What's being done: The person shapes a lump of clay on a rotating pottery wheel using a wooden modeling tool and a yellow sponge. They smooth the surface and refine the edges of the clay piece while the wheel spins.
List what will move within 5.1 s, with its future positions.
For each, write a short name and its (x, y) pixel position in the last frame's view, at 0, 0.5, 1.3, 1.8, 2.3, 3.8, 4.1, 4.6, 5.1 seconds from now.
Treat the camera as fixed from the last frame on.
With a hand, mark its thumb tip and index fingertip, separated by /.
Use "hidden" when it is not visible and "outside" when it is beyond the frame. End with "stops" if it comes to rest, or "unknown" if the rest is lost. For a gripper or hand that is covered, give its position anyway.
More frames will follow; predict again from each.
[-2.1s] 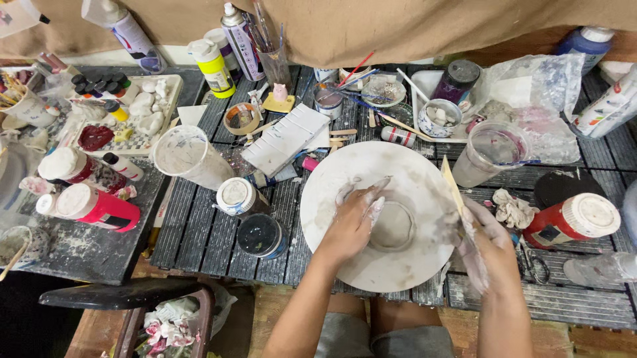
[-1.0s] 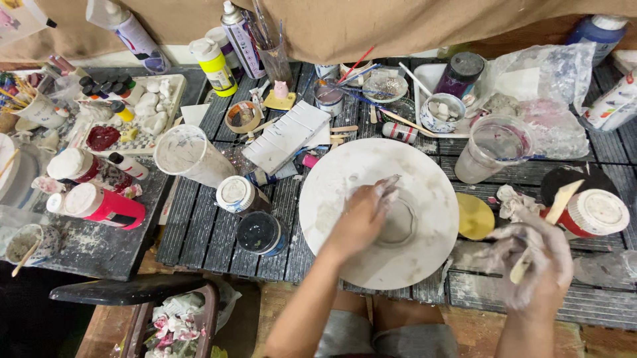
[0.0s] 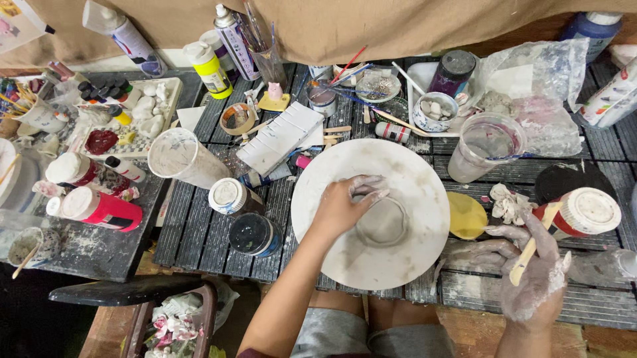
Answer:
wooden modeling tool: (532, 244) (536, 248) (479, 231) (396, 172) (391, 182) stops
left hand: (380, 197)/(380, 181) (380, 196)/(379, 176) (348, 190)/(348, 169) (339, 182)/(334, 159) (371, 217)/(368, 196) (387, 253)/(365, 209) (362, 220)/(363, 213) (385, 213)/(355, 176) (297, 185)/(324, 144)
right hand: (559, 258)/(527, 216) (566, 273)/(539, 213) (511, 222)/(488, 214) (432, 202)/(435, 175) (395, 235)/(392, 206) (396, 252)/(382, 203) (387, 258)/(372, 204) (386, 220)/(368, 171) (355, 248)/(346, 218)

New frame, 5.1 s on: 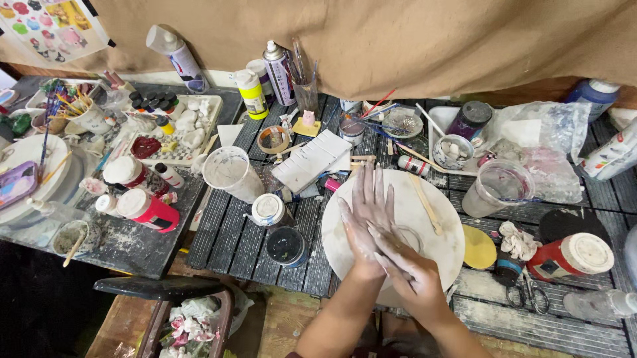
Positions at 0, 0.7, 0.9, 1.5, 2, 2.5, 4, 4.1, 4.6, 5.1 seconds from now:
wooden modeling tool: (426, 205) (426, 205) (426, 205) (426, 205) (426, 205) (426, 205) (460, 248) (459, 250) (449, 259) (424, 234)
shallow gray clay dish: (407, 240) (407, 240) (407, 240) (377, 241) (371, 239) (374, 243) stops
left hand: (338, 200)/(363, 167) (348, 227)/(362, 209) (359, 236)/(366, 217) (355, 231)/(357, 213) (351, 229)/(349, 201) (355, 234)/(345, 200) (367, 219)/(363, 207) (371, 224)/(367, 210) (370, 224)/(369, 212) (356, 217)/(361, 208)
right hand: (386, 262)/(380, 234) (448, 236)/(460, 216) (459, 239)/(465, 226) (380, 227)/(379, 217) (381, 230)/(371, 220) (379, 224)/(374, 217) (462, 258)/(474, 240) (466, 261)/(467, 246) (479, 260)/(454, 254) (432, 238)/(425, 232)

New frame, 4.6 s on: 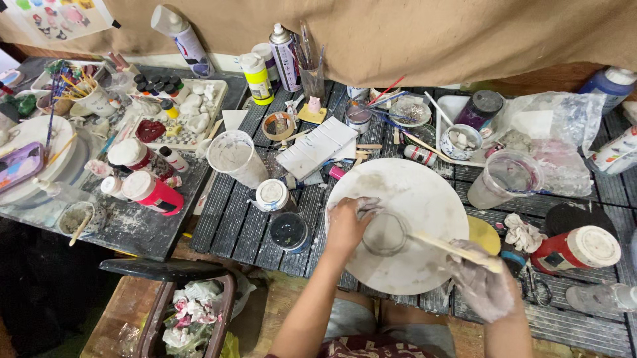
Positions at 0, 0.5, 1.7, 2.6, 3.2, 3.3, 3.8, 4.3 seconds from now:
wooden modeling tool: (456, 251) (433, 224) (406, 205) (407, 209) (408, 219) (411, 217) (407, 223) (419, 218)
left hand: (376, 214)/(375, 202) (362, 207)/(367, 198) (361, 208)/(367, 201) (361, 207)/(366, 205) (364, 206)/(348, 187) (362, 209)/(344, 181) (362, 209)/(344, 181) (364, 211)/(341, 186)
right hand: (486, 253)/(459, 246) (438, 229)/(431, 224) (407, 209)/(404, 206) (408, 213)/(403, 213) (405, 221)/(410, 223) (409, 217)/(414, 221) (405, 223)/(408, 226) (418, 216)/(420, 221)

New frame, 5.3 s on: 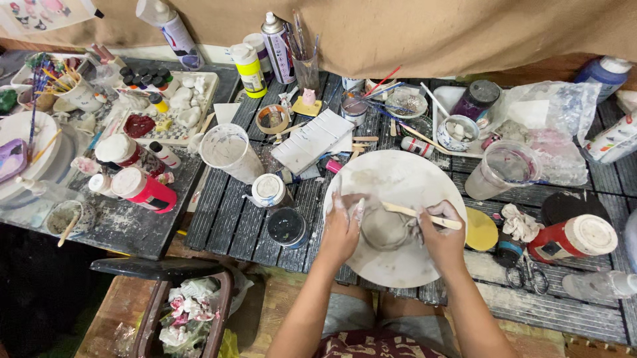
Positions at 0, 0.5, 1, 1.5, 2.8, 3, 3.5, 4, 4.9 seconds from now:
wooden modeling tool: (421, 215) (411, 216) (425, 218) (411, 209) (403, 198) (433, 184) (422, 201) (430, 202) (433, 201)
left hand: (360, 207)/(348, 183) (362, 204)/(341, 175) (359, 208)/(347, 183) (366, 210)/(362, 183) (362, 206)/(361, 186) (359, 209)/(355, 188) (365, 215)/(360, 201) (375, 204)/(371, 192) (375, 202)/(373, 193)
right hand: (419, 209)/(424, 217) (411, 213)/(416, 218) (425, 212)/(427, 219) (418, 216)/(414, 209) (411, 200)/(405, 195) (433, 187)/(431, 182) (431, 205)/(423, 194) (436, 204)/(427, 195) (438, 202)/(428, 194)

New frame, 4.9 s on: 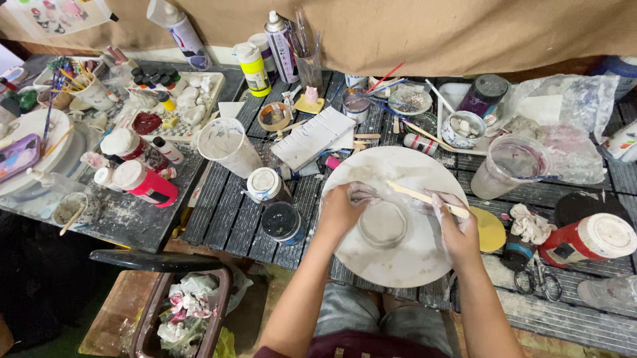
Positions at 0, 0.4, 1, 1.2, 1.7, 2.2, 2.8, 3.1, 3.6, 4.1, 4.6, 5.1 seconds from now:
wooden modeling tool: (427, 199) (426, 200) (415, 187) (399, 174) (399, 174) (416, 186) (433, 200) (429, 186) (435, 197) (401, 204) (403, 203) (411, 199)
left hand: (372, 203)/(370, 194) (374, 201)/(370, 192) (375, 210)/(372, 194) (346, 205)/(348, 189) (335, 202)/(332, 185) (348, 208)/(342, 180) (357, 204)/(355, 185) (367, 203)/(371, 179) (368, 198)/(375, 181) (364, 195)/(371, 186) (362, 191)/(375, 183) (351, 196)/(359, 187)
right hand: (436, 203)/(426, 194) (437, 202)/(427, 194) (432, 204)/(430, 186) (415, 205)/(407, 188) (383, 208)/(368, 197) (390, 194)/(382, 176) (440, 214)/(448, 204) (440, 197)/(435, 182) (452, 205)/(446, 196) (428, 213)/(412, 203) (430, 211)/(418, 200) (443, 204)/(433, 196)

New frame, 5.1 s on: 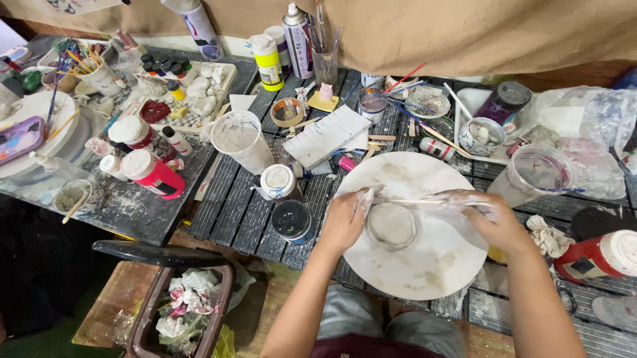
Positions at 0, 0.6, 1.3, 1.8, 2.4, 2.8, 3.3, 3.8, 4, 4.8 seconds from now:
wooden modeling tool: (430, 202) (417, 203) (448, 204) (428, 218) (429, 211) (426, 213) (485, 206) (470, 201) (454, 197) (430, 205)
left hand: (368, 196)/(376, 187) (370, 196)/(376, 188) (377, 211)/(384, 190) (378, 212)/(372, 186) (375, 205)/(377, 182) (382, 207)/(389, 189) stops
right hand: (459, 209)/(448, 200) (444, 209)/(434, 198) (465, 215)/(460, 205) (440, 231)/(433, 218) (449, 226)/(436, 216) (446, 222)/(439, 215) (501, 214)/(499, 208) (458, 209)/(452, 198) (437, 201)/(434, 199) (421, 212)/(417, 205)

